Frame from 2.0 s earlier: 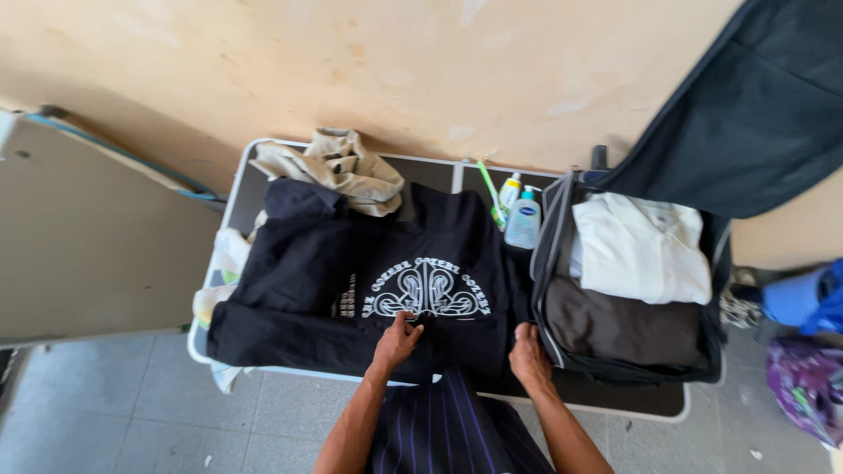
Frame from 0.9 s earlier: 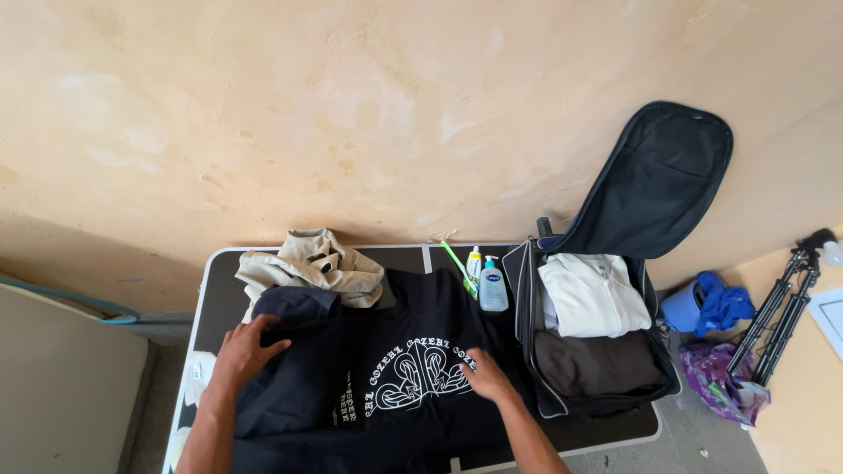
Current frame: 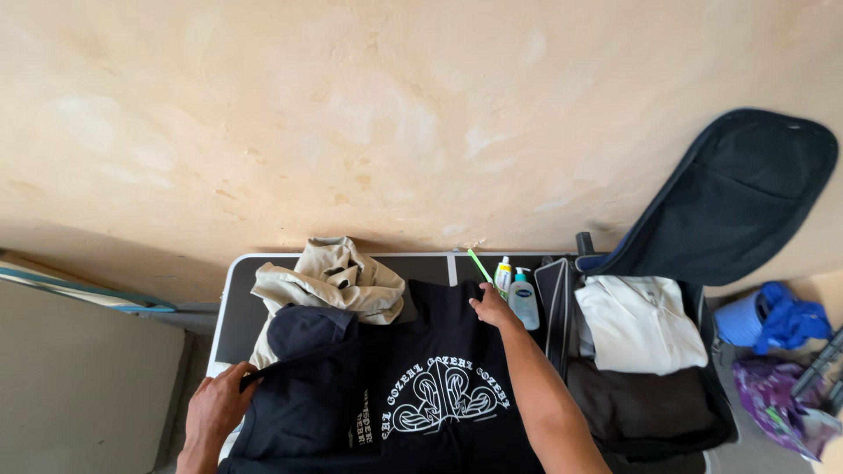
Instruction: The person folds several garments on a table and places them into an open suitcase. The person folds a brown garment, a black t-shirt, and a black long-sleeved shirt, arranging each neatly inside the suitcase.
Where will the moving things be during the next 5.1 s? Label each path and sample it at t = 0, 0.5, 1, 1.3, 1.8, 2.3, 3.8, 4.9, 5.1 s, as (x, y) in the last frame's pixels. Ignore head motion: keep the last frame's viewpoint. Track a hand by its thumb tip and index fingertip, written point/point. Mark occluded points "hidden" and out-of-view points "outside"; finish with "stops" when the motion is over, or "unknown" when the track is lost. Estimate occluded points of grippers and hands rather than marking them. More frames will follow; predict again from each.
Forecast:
black t-shirt with white print: (402, 402) (398, 393) (394, 413) (397, 415) (382, 442) (388, 453) (381, 459) (387, 454) (381, 464)
left hand: (258, 380)/(252, 374) (238, 375)/(236, 372) (231, 379)/(233, 372) (229, 393)/(228, 383) (228, 414)/(221, 411) (221, 422)/(225, 412) (200, 414)/(195, 421) (258, 416)/(242, 418) (220, 413)/(209, 418)
right hand: (469, 300)/(481, 285) (462, 308)/(474, 300) (495, 315)/(495, 305) (517, 356)/(512, 340) (497, 413)/(514, 398) (531, 420)/(526, 416) (525, 365)/(530, 358) (506, 428)/(508, 419) (512, 418)/(514, 410)

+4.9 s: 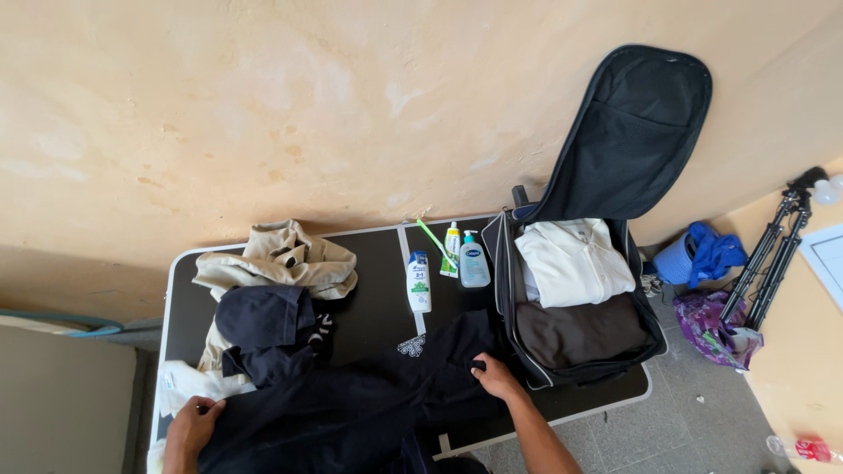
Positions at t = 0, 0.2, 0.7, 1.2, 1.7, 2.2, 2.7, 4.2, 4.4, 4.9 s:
black t-shirt with white print: (362, 408) (357, 416) (361, 408) (359, 405) (352, 411) (362, 405) (363, 408) (351, 395) (354, 397) (390, 378)
left hand: (229, 392)/(214, 398) (188, 391)/(178, 399) (217, 403)/(188, 400) (273, 366)/(269, 365) (416, 367)/(409, 362) (426, 363)/(412, 364) (408, 367)/(397, 365) (224, 424)/(213, 422) (211, 423)/(205, 415) (318, 408)/(296, 380)
right hand: (471, 368)/(474, 361) (476, 358)/(478, 352) (470, 351)/(481, 342) (474, 348)/(485, 336) (481, 343)/(486, 337) (472, 337)/(479, 323) (475, 343)/(478, 318) (402, 391)/(403, 364) (377, 399)/(376, 376) (337, 425)/(332, 392)

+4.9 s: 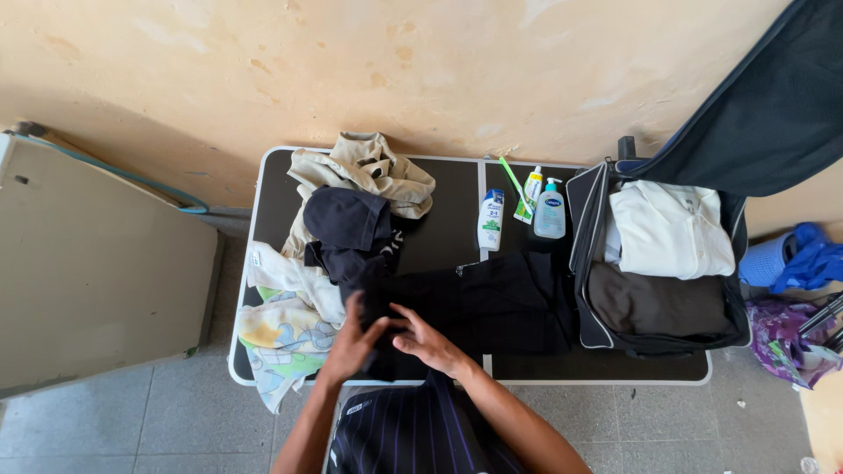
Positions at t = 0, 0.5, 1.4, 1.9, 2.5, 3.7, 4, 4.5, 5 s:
black t-shirt with white print: (454, 309) (470, 305) (465, 311) (465, 306) (458, 313) (476, 317) (489, 311) stops
left hand: (384, 319)/(365, 289) (394, 293)/(395, 270) (396, 330)/(372, 326) (389, 321)/(369, 317) (387, 327)/(358, 329) (447, 314)/(423, 277) (486, 294)/(470, 264) (476, 319)/(484, 288) (480, 310)/(470, 283)
right hand: (399, 339)/(395, 308) (456, 302)/(457, 289) (452, 281)/(455, 266) (472, 303)/(471, 281) (530, 310)/(572, 301) (554, 310)/(557, 299) (561, 312)/(562, 301) (571, 308)/(570, 302) (556, 302)/(556, 294)

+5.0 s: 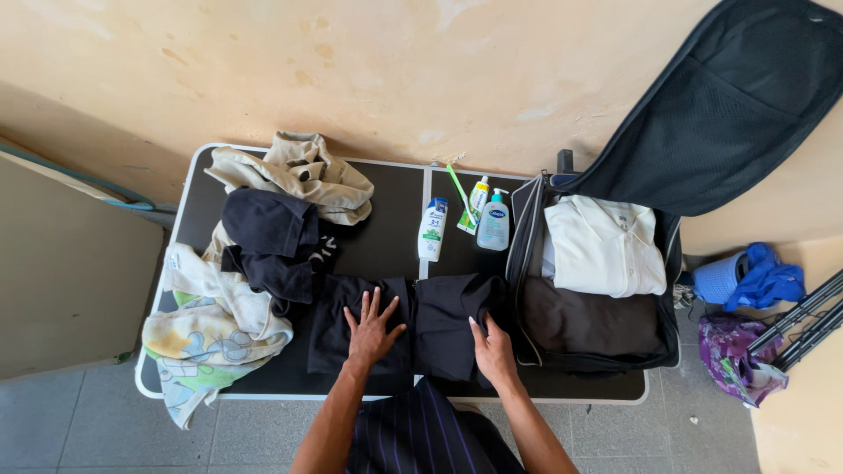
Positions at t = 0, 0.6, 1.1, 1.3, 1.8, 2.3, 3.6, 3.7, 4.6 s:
black t-shirt with white print: (411, 327) (370, 323) (363, 325) (365, 327) (349, 328) (364, 334) (362, 328) (360, 329) (371, 329)
left hand: (403, 326)/(395, 297) (329, 308)/(351, 310) (318, 304)/(320, 301) (324, 297)/(317, 296) (306, 365)/(292, 375) (333, 339)/(309, 325) (322, 294)/(310, 289) (327, 295)/(305, 286) (352, 319)/(329, 321)
right hand: (471, 319)/(475, 311) (326, 357)/(332, 316) (391, 340)/(404, 321) (394, 366)/(402, 363) (396, 299)/(404, 278) (404, 321)/(412, 310) (394, 313)/(410, 306) (394, 307)/(414, 295) (394, 317)/(417, 314)

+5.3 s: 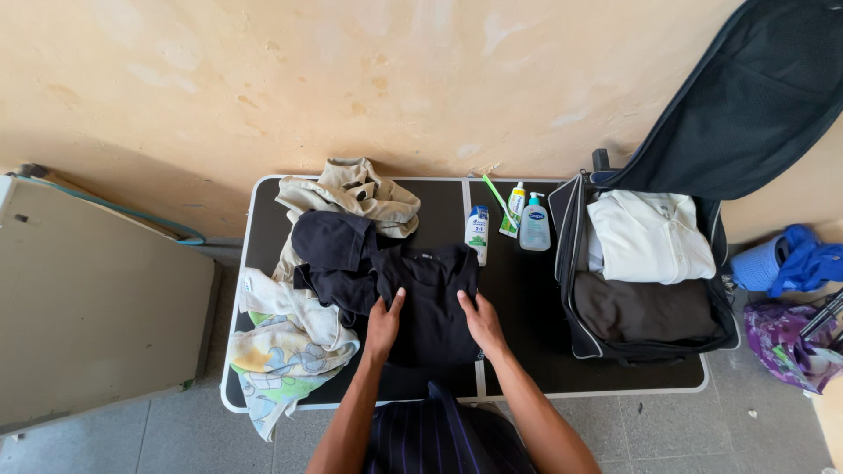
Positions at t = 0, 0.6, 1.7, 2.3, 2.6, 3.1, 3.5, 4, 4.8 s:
black t-shirt with white print: (431, 305) (428, 269) (443, 265) (567, 252) (633, 248) (703, 242) (725, 229) (675, 235) (650, 251)
left hand: (402, 290)/(401, 287) (394, 257)/(397, 254) (408, 248)/(412, 243) (543, 236)/(525, 234) (613, 235)/(589, 231) (695, 228)/(665, 227) (711, 216)/(685, 211) (651, 223)/(630, 215) (623, 237)/(606, 227)
right hand: (460, 293)/(460, 301) (477, 253)/(473, 275) (494, 245)/(488, 267) (615, 232)/(603, 254) (681, 228)/(662, 246) (751, 225)/(725, 233) (778, 215)/(757, 219) (722, 223)/(727, 216) (676, 205)/(672, 198)

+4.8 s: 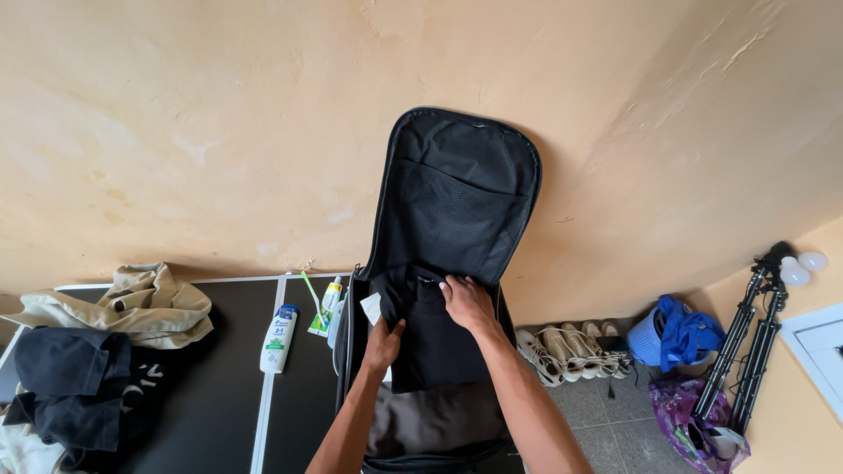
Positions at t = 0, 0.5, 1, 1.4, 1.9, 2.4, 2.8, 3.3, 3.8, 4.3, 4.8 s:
left hand: (402, 320)/(396, 310) (400, 324)/(392, 312) (401, 323)/(376, 313) (374, 275)/(337, 263) (375, 227)/(371, 234) (368, 221)/(366, 233) (371, 222)/(369, 232) (371, 223)/(369, 231) (369, 224)/(367, 231) (372, 226)/(370, 236) (383, 269)/(361, 249)
right hand: (442, 284)/(448, 276) (446, 288)/(452, 283) (449, 283)/(457, 276) (439, 293)/(454, 275) (384, 313)/(391, 285) (385, 305)/(397, 269) (394, 354)/(408, 310) (398, 384)/(402, 327) (395, 324)/(424, 283) (404, 299)/(430, 273) (427, 301)/(439, 280)

